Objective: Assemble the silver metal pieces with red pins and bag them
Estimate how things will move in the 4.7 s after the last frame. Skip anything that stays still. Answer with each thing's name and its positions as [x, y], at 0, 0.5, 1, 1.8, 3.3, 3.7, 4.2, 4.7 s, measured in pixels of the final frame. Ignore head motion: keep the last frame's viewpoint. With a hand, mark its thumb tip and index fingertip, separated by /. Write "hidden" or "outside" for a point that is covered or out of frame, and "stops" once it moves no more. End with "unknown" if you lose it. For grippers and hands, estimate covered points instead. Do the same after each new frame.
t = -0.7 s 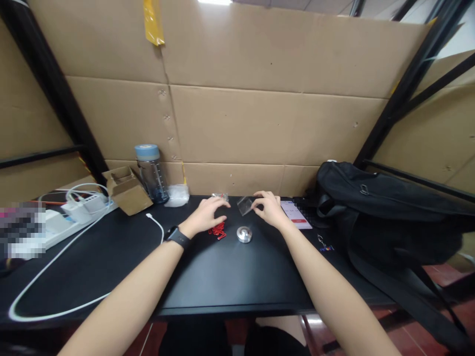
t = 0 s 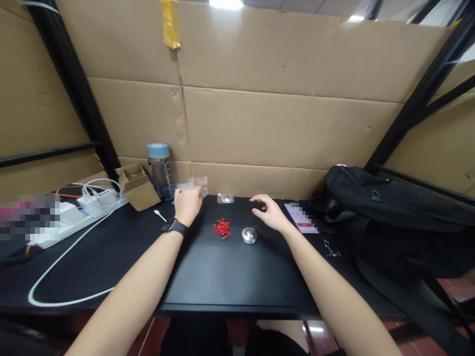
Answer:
empty clear plastic bag: [197, 186] [185, 191] stops
left hand: [201, 194]/[203, 197] [197, 201]/[193, 199] [198, 201]/[194, 199] [199, 195]/[193, 196] [222, 202]/[221, 207] [223, 211]/[223, 208] [216, 193]/[216, 194] [218, 188]/[219, 188]
right hand: [255, 211]/[251, 202] [254, 214]/[250, 204] [253, 218]/[248, 207] [254, 218]/[248, 207] [251, 221]/[247, 210] [251, 222]/[246, 211] [252, 222]/[247, 211] [250, 217]/[245, 210]

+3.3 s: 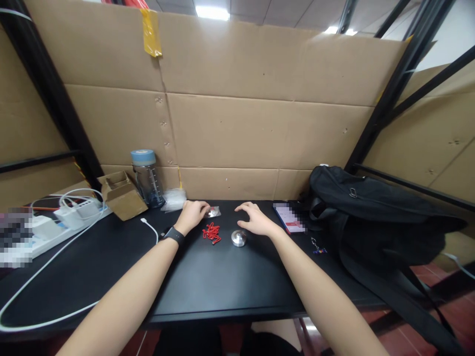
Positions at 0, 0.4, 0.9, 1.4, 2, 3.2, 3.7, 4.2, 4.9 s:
small clear zip bag: [213, 212] [214, 211] [211, 208] [216, 197] [228, 201] [178, 200] stops
silver metal disc: hidden hidden hidden hidden [227, 225] [225, 223] [241, 220] [249, 219] [235, 221]
left hand: [211, 207]/[211, 211] [213, 215]/[213, 212] [204, 198]/[205, 199] [205, 192]/[207, 193] [228, 217]/[225, 197] [181, 208]/[183, 206] [213, 209]/[215, 210] [220, 213]/[221, 216] [234, 221]/[237, 222]
right hand: [240, 224]/[236, 213] [240, 225]/[235, 214] [241, 224]/[236, 214] [239, 220]/[234, 212] [235, 213]/[230, 203] [229, 225]/[222, 226] [240, 225]/[238, 221] [251, 220]/[243, 213] [238, 222]/[238, 217]

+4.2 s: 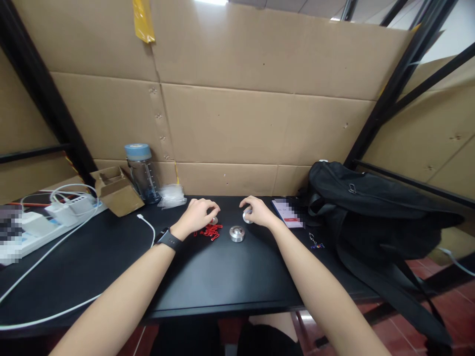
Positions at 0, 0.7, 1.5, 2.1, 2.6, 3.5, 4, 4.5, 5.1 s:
silver metal disc: [237, 234] [237, 234] [237, 234] [237, 234] [237, 234] [235, 234] [235, 234] [246, 222] [251, 217]
silver metal disc: [247, 215] [233, 217] [239, 227] [236, 231] [236, 231] hidden hidden hidden hidden
silver metal disc: [214, 220] [214, 220] [214, 220] [213, 217] [219, 209] [240, 227] [238, 226] [249, 217] [255, 212]
left hand: [218, 209]/[219, 212] [232, 217]/[235, 218] [214, 223]/[213, 223] [213, 217]/[212, 219] [218, 208]/[217, 210] [214, 219]/[214, 220] stops
right hand: [249, 216]/[241, 208] [236, 218]/[236, 213] [237, 221]/[237, 217] [237, 223]/[235, 222] [226, 222]/[225, 203] [239, 246]/[230, 228] [240, 242]/[228, 228] [251, 230]/[243, 217] [257, 220]/[250, 210]

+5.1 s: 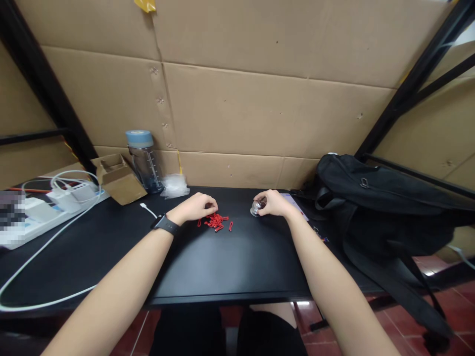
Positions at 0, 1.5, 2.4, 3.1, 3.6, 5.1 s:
silver metal disc: [255, 210] [255, 210] [255, 209] [256, 210] [256, 210] [261, 202]
left hand: [217, 209]/[217, 212] [216, 210]/[216, 212] [215, 210]/[216, 213] [215, 211]/[215, 213] [215, 211]/[216, 213] [219, 200]/[222, 202]
right hand: [261, 213]/[255, 203] [260, 212]/[256, 201] [258, 212]/[259, 203] [263, 197]/[255, 196] [265, 208]/[261, 201] [261, 206]/[258, 196]

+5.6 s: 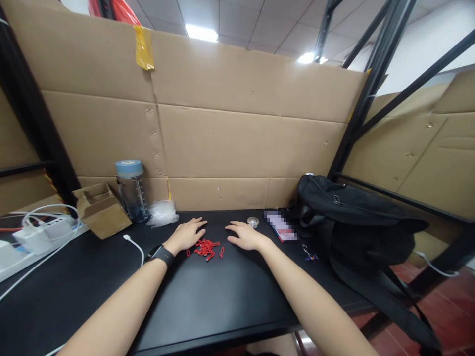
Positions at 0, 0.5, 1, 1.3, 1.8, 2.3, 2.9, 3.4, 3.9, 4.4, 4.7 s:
red pin: [222, 252] [222, 252] [222, 252] [226, 250] [228, 240] [219, 225] [218, 225] [218, 223] stops
left hand: [205, 230]/[207, 222] [205, 230]/[207, 221] [219, 241]/[216, 240] [226, 254]/[223, 253] [225, 240]/[224, 242] [219, 227]/[221, 226] [218, 224]/[216, 227] [218, 223]/[217, 226] stops
right hand: [228, 240]/[225, 229] [230, 242]/[226, 230] [230, 241]/[225, 231] [244, 226]/[244, 216] [253, 226]/[249, 219] [251, 226]/[250, 218] [252, 226]/[249, 218] [229, 229]/[228, 217] [220, 233]/[224, 218] [221, 232]/[224, 223] [225, 223]/[223, 226]

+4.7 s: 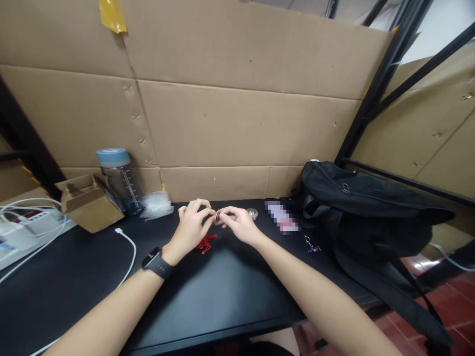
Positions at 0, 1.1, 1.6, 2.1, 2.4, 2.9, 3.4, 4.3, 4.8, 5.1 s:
silver metal disc: hidden hidden hidden hidden hidden [250, 212] [251, 213] [219, 213] [219, 217] [219, 218]
silver metal disc: [219, 217] [218, 215] [221, 214] [223, 220] [225, 228] [230, 236] stops
red pin: [217, 215] [216, 214] [218, 214] [215, 222] [222, 227] [232, 235] [232, 235] hidden hidden hidden
red pin: hidden hidden hidden hidden hidden [213, 226] [215, 219] stops
left hand: [214, 216]/[215, 217] [214, 216]/[214, 219] [213, 217]/[217, 218] [216, 231]/[217, 214] [216, 237]/[216, 224] [216, 228]/[215, 229] [216, 222]/[215, 219] stops
right hand: [220, 216]/[218, 219] [218, 218]/[219, 220] [221, 219]/[221, 222] [223, 222]/[223, 224] [228, 225]/[230, 226] [250, 218]/[245, 212] [254, 216]/[248, 211] [216, 224]/[219, 212] [219, 218]/[219, 218] [220, 219]/[217, 222]

